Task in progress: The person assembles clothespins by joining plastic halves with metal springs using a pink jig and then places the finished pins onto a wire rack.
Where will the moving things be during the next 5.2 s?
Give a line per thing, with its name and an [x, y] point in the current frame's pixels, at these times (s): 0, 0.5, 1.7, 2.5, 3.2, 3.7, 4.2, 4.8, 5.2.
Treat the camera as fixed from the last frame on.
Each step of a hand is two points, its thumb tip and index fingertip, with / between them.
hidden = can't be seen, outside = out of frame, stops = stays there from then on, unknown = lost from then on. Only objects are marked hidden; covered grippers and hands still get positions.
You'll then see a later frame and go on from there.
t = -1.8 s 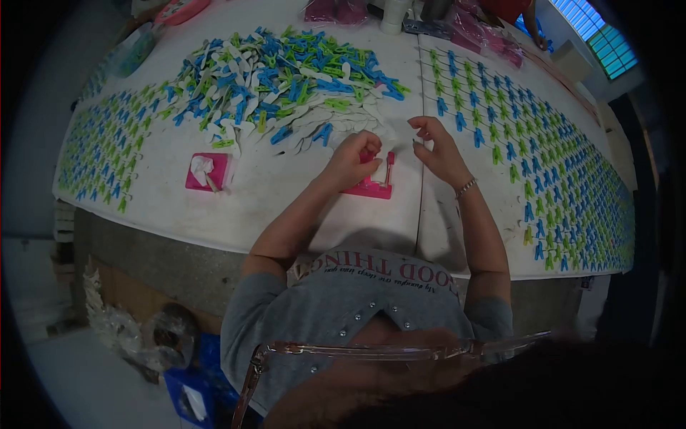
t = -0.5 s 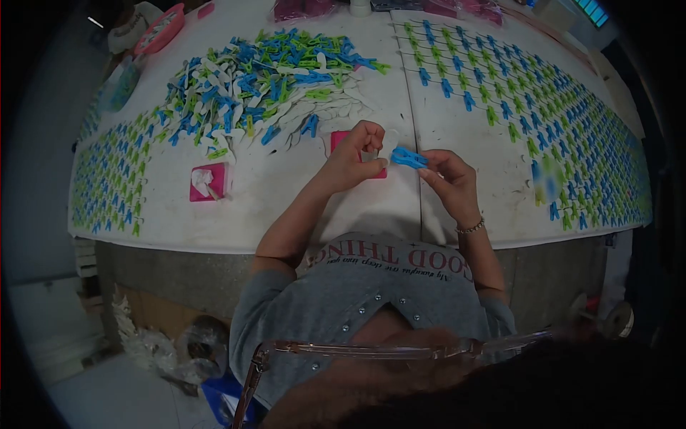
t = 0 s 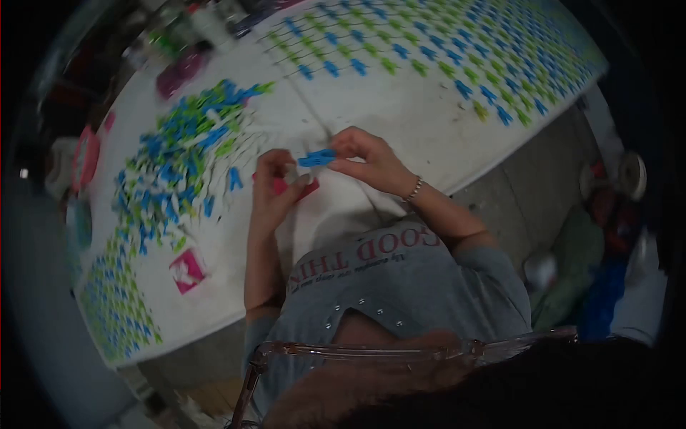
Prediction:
blue clothespin: [316, 159] [489, 142] [497, 132] stops
white plastic strip: [300, 164] [474, 132] hidden hidden hidden hidden hidden hidden hidden
white plastic strip: hidden hidden hidden [249, 191] [268, 176] [288, 167] [282, 157] [284, 169] [289, 167]
left hand: [302, 181]/[286, 156] [249, 214]/[241, 206] [251, 219]/[241, 207] [243, 187]/[233, 180] [249, 176]/[246, 171] [272, 181]/[268, 178] [283, 172]/[277, 170] [273, 183]/[265, 172] [281, 181]/[274, 169]
right hand: [335, 165]/[332, 152] [498, 150]/[489, 154] [507, 137]/[503, 149] [287, 161]/[289, 157] [282, 168]/[275, 163] [301, 163]/[291, 158] [289, 164]/[278, 148] [299, 167]/[286, 157] [305, 163]/[291, 153]

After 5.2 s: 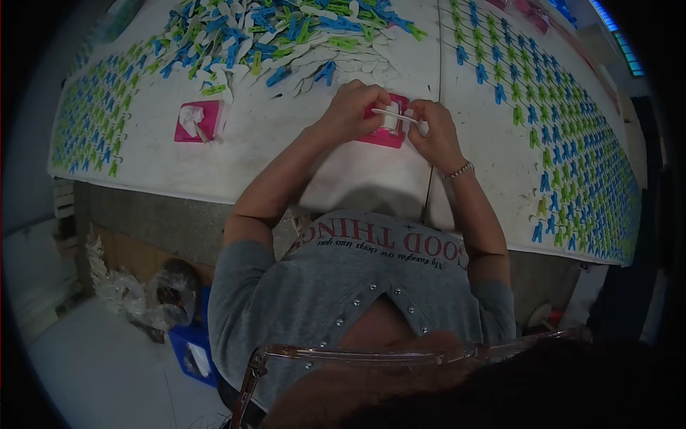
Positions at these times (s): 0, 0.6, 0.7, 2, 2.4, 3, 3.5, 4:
green clothespin: [417, 33] [417, 33] [417, 33] [410, 112] [471, 120] [538, 168] [537, 168] [533, 164]
white plastic strip: [399, 116] [389, 97] [387, 84] [397, 101] [454, 107] hidden hidden hidden
left hand: [380, 119]/[385, 104] [385, 104]/[382, 86] [382, 102]/[378, 83] [387, 120]/[389, 95] [380, 103]/[383, 78] [359, 84]/[362, 66] [361, 86]/[363, 69] [344, 69]/[341, 59]
right hand: [413, 125]/[412, 107] [428, 71]/[429, 60] [427, 57]/[432, 51] [422, 125]/[433, 116] [480, 138]/[475, 138] [541, 174]/[534, 172] [542, 171]/[534, 171] [519, 150]/[513, 154]

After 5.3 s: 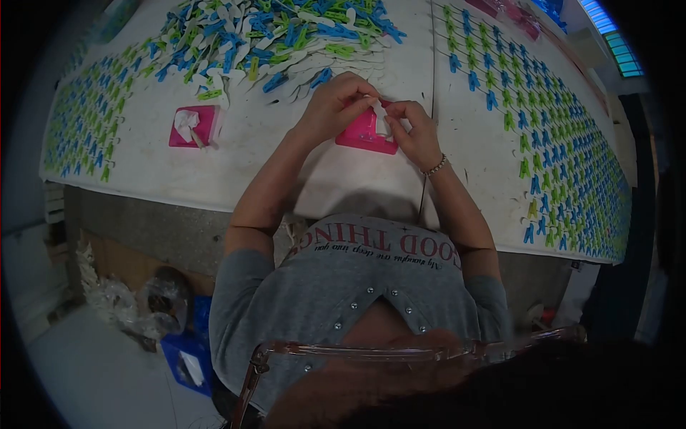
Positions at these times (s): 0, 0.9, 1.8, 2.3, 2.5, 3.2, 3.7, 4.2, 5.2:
green clothespin: hidden hidden hidden hidden hidden [384, 65] [400, 117] [398, 121] [522, 151]
white plastic strip: [379, 114] [407, 111] [390, 120] [406, 118] [401, 103] [356, 85] [373, 108] [379, 113] [505, 136]
left hand: [371, 101]/[371, 96] [390, 122]/[388, 115] [373, 120]/[374, 105] [391, 125]/[394, 112] [388, 121]/[390, 106] [356, 105]/[349, 89] [372, 127]/[367, 104] [373, 135]/[376, 109] [359, 104]/[361, 87]
right hand: [390, 119]/[391, 111] [414, 114]/[415, 96] [401, 128]/[399, 111] [423, 121]/[419, 100] [420, 105]/[413, 82] [387, 54]/[392, 57] [416, 134]/[418, 114] [407, 134]/[409, 116] [519, 153]/[511, 153]

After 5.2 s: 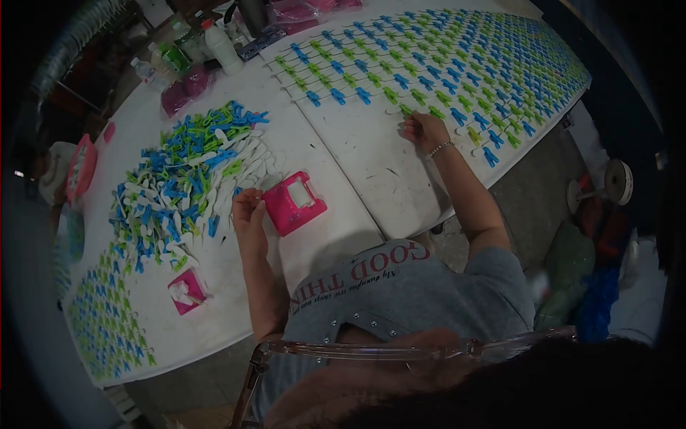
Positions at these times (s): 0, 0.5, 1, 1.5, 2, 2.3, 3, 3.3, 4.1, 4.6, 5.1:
white plastic strip: hidden hidden hidden [257, 170] [278, 186] [278, 198] [296, 186] [292, 179] [289, 193] [298, 187] [252, 191]
left hand: [262, 203]/[254, 191] [237, 200]/[231, 195] [227, 201]/[224, 197] [239, 193]/[234, 187] [263, 187]/[259, 182] [263, 202]/[261, 197] [283, 201]/[279, 198] [291, 194]/[288, 192] [279, 206]/[272, 195] [288, 199]/[283, 190] [264, 208]/[252, 200]
right hand: [414, 110]/[409, 117] [334, 142]/[331, 140] [257, 166]/[252, 163] [281, 151]/[280, 149] [296, 185]/[291, 178] [293, 193]/[286, 189] [310, 180]/[300, 176] [296, 178]/[284, 166] [305, 190]/[292, 179] [311, 181]/[297, 169] [262, 171]/[257, 162]

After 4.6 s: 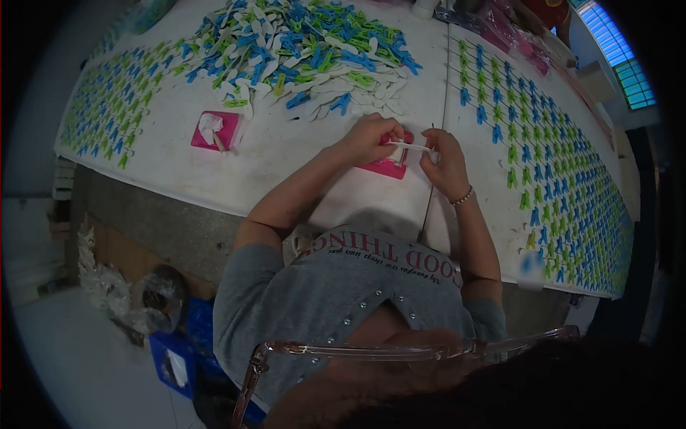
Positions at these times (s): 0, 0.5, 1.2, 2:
green clothespin: hidden hidden [406, 133] [397, 145]
white plastic strip: [412, 147] [377, 111] [379, 130] [385, 136]
left hand: [394, 147]/[398, 137] [372, 134]/[368, 117] [374, 143]/[374, 123] [379, 152]/[380, 130]
right hand: [425, 154]/[426, 135] [394, 105]/[396, 95] [418, 145]/[425, 140] [407, 161]/[416, 154]

